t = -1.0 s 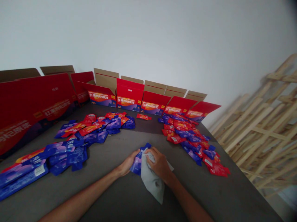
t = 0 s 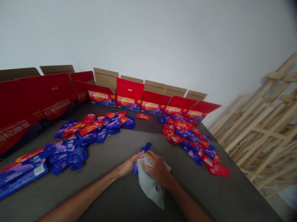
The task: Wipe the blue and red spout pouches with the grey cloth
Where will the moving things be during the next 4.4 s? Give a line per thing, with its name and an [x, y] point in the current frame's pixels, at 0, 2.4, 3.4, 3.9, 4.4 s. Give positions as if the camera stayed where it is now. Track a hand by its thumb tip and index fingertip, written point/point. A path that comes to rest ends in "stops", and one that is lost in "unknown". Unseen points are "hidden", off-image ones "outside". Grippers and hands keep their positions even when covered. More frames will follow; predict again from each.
grey cloth: [151, 183] hidden [156, 171] [156, 171] [151, 175]
blue spout pouch: hidden hidden hidden [129, 140] [144, 150]
left hand: [143, 152]/[149, 156] [140, 149]/[146, 153] [104, 142]/[104, 135] [127, 148]/[130, 140] [139, 149]/[144, 148]

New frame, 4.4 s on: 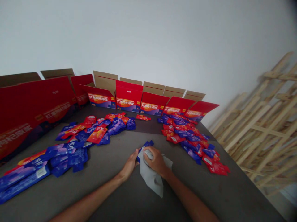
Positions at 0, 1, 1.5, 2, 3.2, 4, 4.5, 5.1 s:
grey cloth: [152, 175] [151, 178] [153, 173] [154, 169] [155, 173] [150, 175] [153, 168] [151, 175]
blue spout pouch: [144, 150] [147, 149] [145, 150] [145, 150] [144, 149] [150, 148] [146, 151] [144, 154]
left hand: [139, 150]/[145, 149] [140, 150]/[146, 148] [139, 149]/[145, 147] [138, 148]/[143, 146] [138, 148]/[142, 147] [145, 160]/[148, 156] [142, 156]/[147, 150] [141, 154]/[148, 153]
right hand: [145, 155]/[143, 152] [143, 157]/[140, 155] [148, 153]/[146, 151] [152, 149]/[149, 146] [147, 155]/[145, 153] [144, 163]/[142, 161] [152, 149]/[150, 147] [146, 156]/[144, 154]

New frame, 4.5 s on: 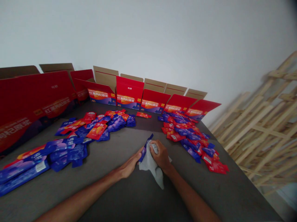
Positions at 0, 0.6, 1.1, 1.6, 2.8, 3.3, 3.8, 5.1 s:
grey cloth: [152, 165] [150, 172] [154, 174] [155, 169] [168, 160] [188, 145] hidden [164, 172]
blue spout pouch: [145, 149] [144, 152] [143, 153] hidden [165, 136] hidden hidden hidden
right hand: [151, 147]/[150, 145] [146, 154]/[143, 152] [146, 156]/[143, 154] [149, 150]/[146, 148] [170, 134]/[170, 140] [192, 127]/[191, 130] unknown

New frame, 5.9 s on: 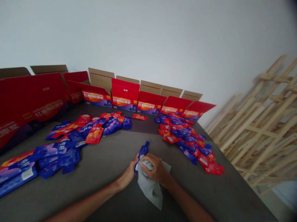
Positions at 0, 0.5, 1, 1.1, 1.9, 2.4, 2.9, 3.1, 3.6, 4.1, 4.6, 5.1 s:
grey cloth: [150, 184] [152, 177] [151, 184] [153, 179] [153, 178] [154, 189] [153, 177] [153, 176] [153, 187] [152, 181] [151, 183] [151, 190]
blue spout pouch: [142, 155] [143, 165] [143, 160] [143, 162] [142, 158] [141, 155] [141, 155] [141, 156] [140, 158] [140, 161] [140, 160] [143, 159]
left hand: [137, 158]/[144, 152] [142, 160]/[149, 153] [139, 158]/[145, 152] [139, 159]/[146, 153] [137, 155]/[143, 150] [136, 155]/[141, 149] [138, 153]/[145, 155] [141, 158]/[144, 152] [140, 153]/[144, 150] [142, 156]/[146, 152] [140, 154]/[149, 156] [141, 158]/[147, 150]
right hand: [142, 166]/[140, 163] [150, 155]/[149, 153] [145, 162]/[143, 160] [149, 157]/[148, 154] [150, 156]/[149, 154] [144, 171]/[141, 168] [152, 157]/[151, 155] [154, 156]/[153, 155] [146, 167]/[144, 164] [149, 159]/[147, 156] [147, 161]/[145, 158] [141, 171]/[139, 167]

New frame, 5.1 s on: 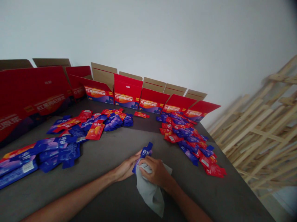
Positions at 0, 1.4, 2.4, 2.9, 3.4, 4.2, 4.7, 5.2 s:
grey cloth: [150, 189] [152, 179] [165, 171] hidden hidden [156, 176] stops
blue spout pouch: [143, 157] [142, 162] [162, 142] hidden hidden hidden hidden hidden
blue spout pouch: hidden [113, 123] [113, 123] [113, 123] [113, 123] [112, 123] [122, 127] [124, 133]
left hand: [141, 156]/[148, 149] [142, 158]/[149, 149] [140, 151]/[147, 149] [140, 151]/[147, 149] [141, 152]/[149, 152] [120, 136]/[120, 127] [125, 137]/[125, 130] [127, 138]/[122, 132]
right hand: [141, 169]/[139, 166] [150, 156]/[149, 154] [168, 141]/[171, 148] unknown

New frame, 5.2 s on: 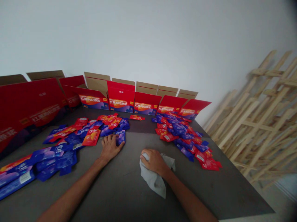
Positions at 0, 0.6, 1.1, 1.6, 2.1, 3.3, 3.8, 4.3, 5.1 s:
grey cloth: [154, 176] [149, 175] [149, 176] [151, 169] [150, 178] [150, 171] [148, 180] [154, 164] [146, 182]
blue spout pouch: [121, 137] [137, 150] [143, 152] [143, 149] [141, 147] [145, 150] [147, 148] [144, 152] [139, 155]
left hand: [124, 142]/[118, 136] [133, 149]/[135, 151] [140, 154]/[143, 154] [137, 151]/[142, 148] [136, 150]/[139, 146] [140, 155]/[146, 150] [140, 155]/[145, 150] [141, 155]/[144, 149] [139, 160]/[145, 157]
right hand: [142, 157]/[142, 157] [140, 163]/[136, 158] [141, 165]/[137, 161] [148, 152]/[146, 149] [142, 161]/[139, 157] [148, 152]/[146, 149] [142, 159]/[140, 156] [154, 145]/[153, 143] [143, 157]/[143, 155]

